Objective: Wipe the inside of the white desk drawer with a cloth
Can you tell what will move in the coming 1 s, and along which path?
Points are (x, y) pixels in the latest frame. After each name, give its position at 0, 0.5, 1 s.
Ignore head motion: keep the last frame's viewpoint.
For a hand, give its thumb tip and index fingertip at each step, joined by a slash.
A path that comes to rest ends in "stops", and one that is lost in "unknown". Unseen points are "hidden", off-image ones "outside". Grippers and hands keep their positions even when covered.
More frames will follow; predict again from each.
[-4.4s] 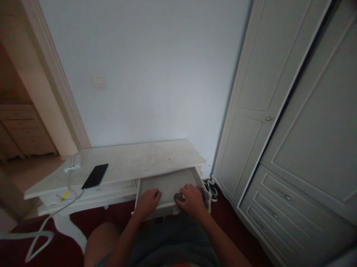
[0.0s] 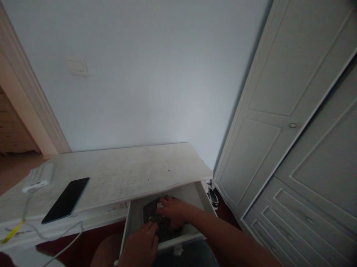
dark patterned cloth: (157, 217) (142, 218) (161, 208)
right hand: (169, 227)/(153, 213) (140, 220)/(138, 214) (162, 211)/(158, 198)

